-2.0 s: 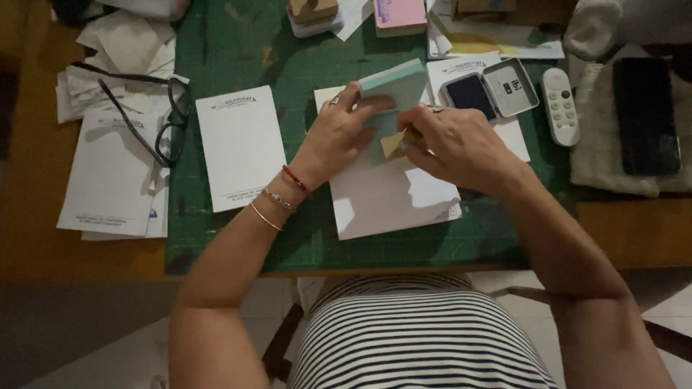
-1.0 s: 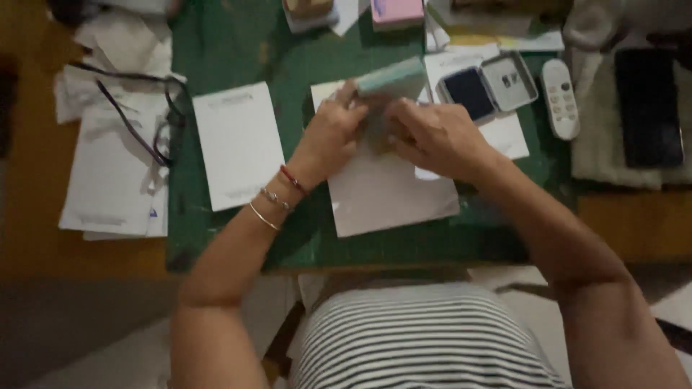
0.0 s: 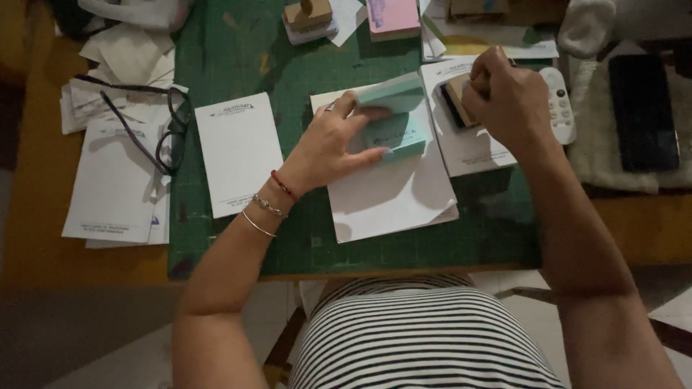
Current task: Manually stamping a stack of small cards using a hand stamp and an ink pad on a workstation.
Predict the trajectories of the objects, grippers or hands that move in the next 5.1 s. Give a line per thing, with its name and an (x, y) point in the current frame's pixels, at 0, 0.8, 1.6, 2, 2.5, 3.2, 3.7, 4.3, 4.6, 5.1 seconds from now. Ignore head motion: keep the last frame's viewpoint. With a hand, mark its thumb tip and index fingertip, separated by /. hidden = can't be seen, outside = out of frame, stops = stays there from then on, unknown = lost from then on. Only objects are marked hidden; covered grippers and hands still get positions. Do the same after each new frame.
wooden hand stamp: (463, 99) (464, 99) (467, 96) (470, 96) (392, 151) (383, 151) (396, 145) (462, 100) stops
left hand: (386, 153)/(386, 115) (378, 143)/(384, 119) (369, 116)/(370, 109) (370, 130)/(386, 111) (372, 134)/(389, 116) (378, 130)/(388, 122) (371, 128)/(391, 121) (378, 147)/(389, 119) (384, 157)/(387, 118) (372, 136)/(385, 121)
right hand: (469, 85)/(481, 75) (467, 84)/(482, 73) (472, 79)/(486, 69) (479, 97)/(501, 73) (401, 148)/(393, 127) (397, 147)/(390, 132) (413, 142)/(408, 125) (471, 80)/(485, 74) stops

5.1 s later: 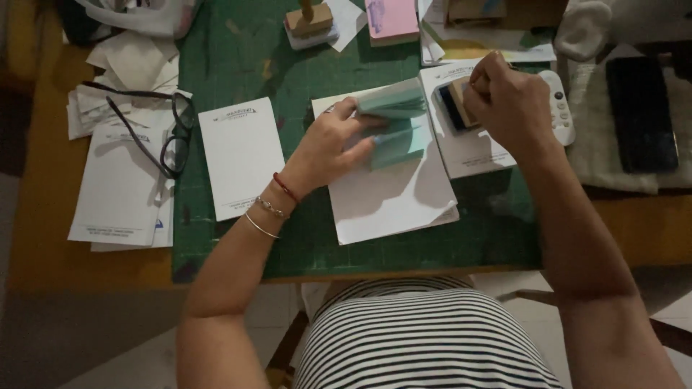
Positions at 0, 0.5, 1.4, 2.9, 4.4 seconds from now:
wooden hand stamp: (462, 103) (463, 103) (463, 103) (461, 100) (387, 152)
left hand: (373, 139)/(385, 125) (367, 121)/(367, 116) (372, 125)/(385, 116) (371, 137)/(387, 117) (365, 135)/(390, 109)
right hand: (471, 85)/(483, 79) (466, 85)/(480, 77) (468, 86)/(477, 75) (463, 88)/(479, 77) (398, 152)/(400, 138)

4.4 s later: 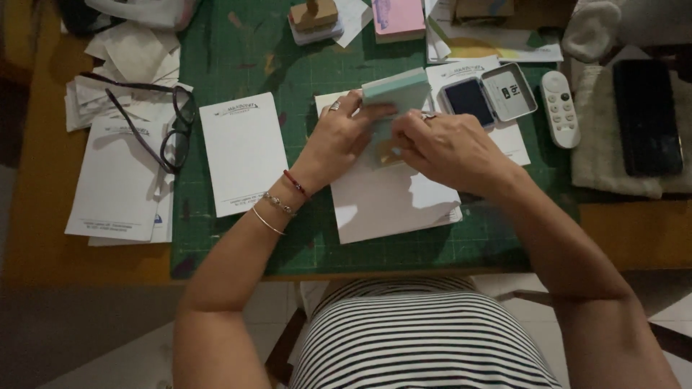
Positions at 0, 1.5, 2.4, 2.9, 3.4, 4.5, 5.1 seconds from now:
wooden hand stamp: (391, 150) (485, 92) (472, 103) (471, 105) (472, 102) (390, 151) (388, 150)
stack of small teal cards: (394, 110) (400, 122) (400, 124) (403, 126) (400, 126) (392, 110) (393, 106)
left hand: (369, 133)/(395, 106) (377, 141)/(394, 115) (389, 156)/(391, 117) (383, 136)/(390, 122) (379, 121)/(384, 120) (377, 135)/(397, 106) (381, 134)/(396, 110)
right hand: (403, 150)/(405, 136) (495, 73)/(513, 70) (476, 85)/(489, 77) (476, 84)/(490, 77) (477, 82)/(493, 77) (404, 150)/(405, 136) (395, 149)/(400, 137)

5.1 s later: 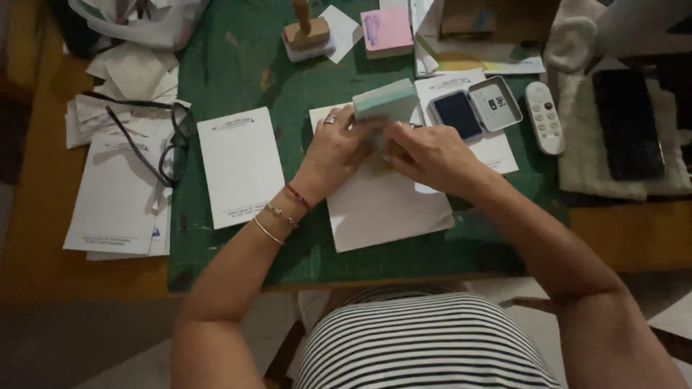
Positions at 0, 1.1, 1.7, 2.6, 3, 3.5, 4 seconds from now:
wooden hand stamp: (381, 159) (458, 114) (458, 114) (457, 114) (457, 113) (456, 115) (461, 97)
stack of small teal cards: (384, 117) (389, 130) stops
left hand: (373, 144)/(387, 121) (380, 155)/(386, 126) (380, 164)/(384, 128) (375, 130)/(373, 126) (372, 137)/(382, 129) stops
right hand: (388, 158)/(392, 146) (460, 87)/(475, 89) (462, 89)/(476, 92) (464, 92)/(475, 92) (460, 91)/(473, 91) (457, 94)/(475, 91) (469, 90)/(487, 73)

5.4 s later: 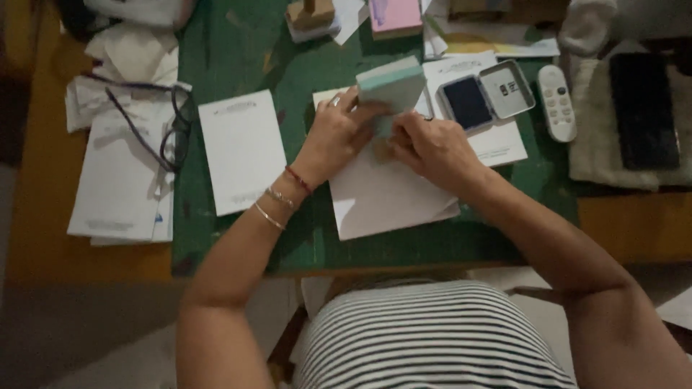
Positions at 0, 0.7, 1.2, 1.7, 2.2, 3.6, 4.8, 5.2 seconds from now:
wooden hand stamp: (385, 149) (478, 100) (473, 98) (471, 101) (468, 102) (463, 100) (420, 143) (389, 151)
stack of small teal cards: (390, 103) (395, 113) (395, 116) (396, 116) (398, 119) (393, 109) stops
left hand: (374, 129)/(390, 107) (372, 132)/(390, 116) (387, 141)/(391, 115) (389, 155)/(392, 111) (379, 120)/(379, 117) (365, 109)/(376, 104) (366, 128)/(385, 127) (366, 129)/(389, 123)
right hand: (391, 147)/(399, 130) (474, 68)/(503, 75) (479, 61)/(497, 71) (475, 80)/(488, 78) (466, 84)/(487, 75) (468, 88)/(481, 74) (434, 138)/(431, 120) (398, 149)/(392, 126)

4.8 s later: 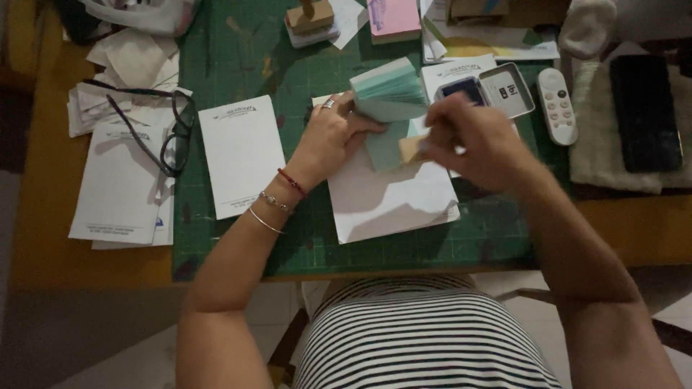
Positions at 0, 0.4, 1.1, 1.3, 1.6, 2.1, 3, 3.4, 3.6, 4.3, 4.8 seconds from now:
wooden hand stamp: (418, 147) (388, 155) (386, 157) (395, 148) (485, 95) (464, 102) stops
stack of small teal cards: (389, 112) (387, 110) (387, 107) (389, 112) (392, 122) stops
left hand: (365, 131)/(384, 130) (365, 132)/(388, 126) (367, 132)/(387, 122) (367, 128)/(396, 117) (369, 133)/(391, 116) (381, 142)/(391, 117) (386, 163)/(390, 117) (380, 142)/(387, 121) (378, 136)/(386, 122) (371, 119)/(377, 116) (371, 117)/(378, 114)
right hand: (433, 142)/(429, 124) (397, 153)/(390, 130) (394, 157)/(397, 134) (404, 150)/(413, 136) (493, 77)/(520, 55) (465, 88)/(481, 78) (464, 87)/(480, 77) (462, 91)/(478, 75) stops

